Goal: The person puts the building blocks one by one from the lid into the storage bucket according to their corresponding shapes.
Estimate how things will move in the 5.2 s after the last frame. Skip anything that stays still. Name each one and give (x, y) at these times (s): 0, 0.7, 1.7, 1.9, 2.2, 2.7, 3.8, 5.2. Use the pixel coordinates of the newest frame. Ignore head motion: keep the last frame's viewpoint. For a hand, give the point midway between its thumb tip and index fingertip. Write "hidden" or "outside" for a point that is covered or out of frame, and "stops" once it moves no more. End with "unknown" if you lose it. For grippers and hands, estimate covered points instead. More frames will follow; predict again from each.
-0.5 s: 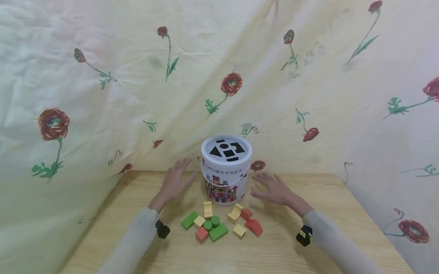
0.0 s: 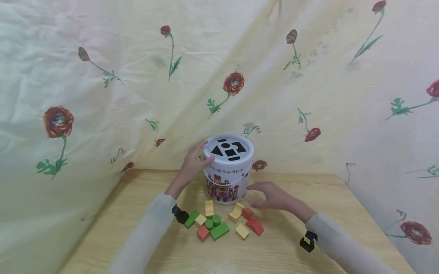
red triangular block: (247, 213) (247, 213) (246, 213) (246, 213) (248, 211) (250, 191) (228, 146) hidden
right hand: (256, 197) (258, 215) (251, 213) (252, 213) (253, 209) (255, 187) (236, 137) (224, 146)

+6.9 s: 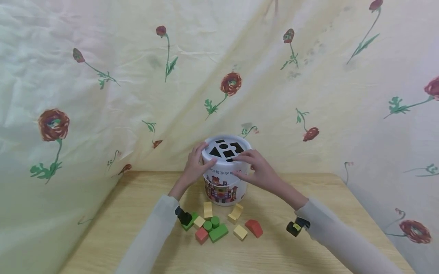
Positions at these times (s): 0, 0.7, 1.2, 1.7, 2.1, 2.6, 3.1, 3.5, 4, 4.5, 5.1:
yellow arch block: (235, 213) (235, 213) (235, 213) (235, 212) (235, 212) (237, 210) (242, 209) (250, 194) (257, 176) (266, 156) (254, 138)
right hand: (241, 168) (248, 196) (246, 209) (243, 214) (244, 214) (246, 213) (251, 208) (259, 194) (266, 176) (275, 155) (263, 138)

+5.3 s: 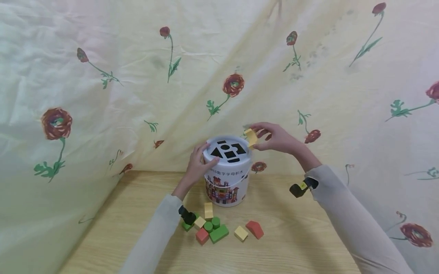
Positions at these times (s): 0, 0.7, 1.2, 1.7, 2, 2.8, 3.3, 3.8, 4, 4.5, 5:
yellow arch block: (250, 138) (242, 140) (241, 144) (240, 145) hidden hidden hidden hidden hidden hidden hidden
right hand: (258, 137) (246, 141) (244, 145) (244, 146) (244, 146) (248, 148) (254, 155) (261, 174) (262, 190) (262, 226) (258, 225)

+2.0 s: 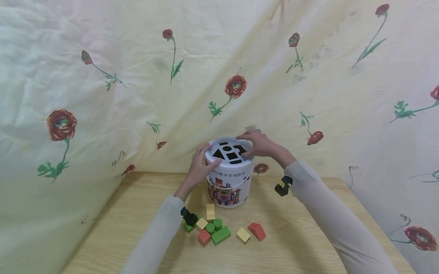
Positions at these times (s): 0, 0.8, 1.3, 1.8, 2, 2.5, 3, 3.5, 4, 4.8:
right hand: (246, 147) (250, 149) (256, 157) (264, 176) (265, 192) (265, 229) (260, 228) (259, 229) (259, 232) (261, 227)

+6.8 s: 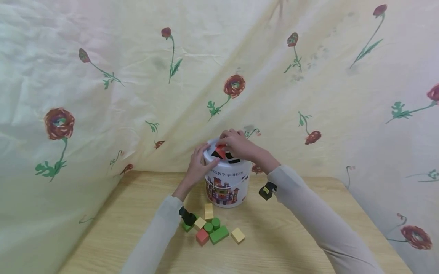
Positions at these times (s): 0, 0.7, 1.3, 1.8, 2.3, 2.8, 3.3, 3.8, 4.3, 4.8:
right hand: (227, 149) (223, 152) (222, 152) (223, 151) (230, 153) (240, 176) (245, 193) (246, 222) (248, 232) (246, 233)

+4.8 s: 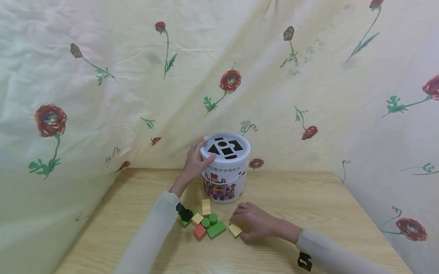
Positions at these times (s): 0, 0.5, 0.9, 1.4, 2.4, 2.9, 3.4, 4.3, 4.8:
small flat yellow block: (235, 230) (235, 230) (234, 228) (234, 215) (236, 156) (235, 154) (233, 153) (231, 155) hidden
right hand: (243, 229) (243, 230) (241, 229) (242, 216) (244, 158) (239, 156) (238, 155) (236, 156) (235, 153)

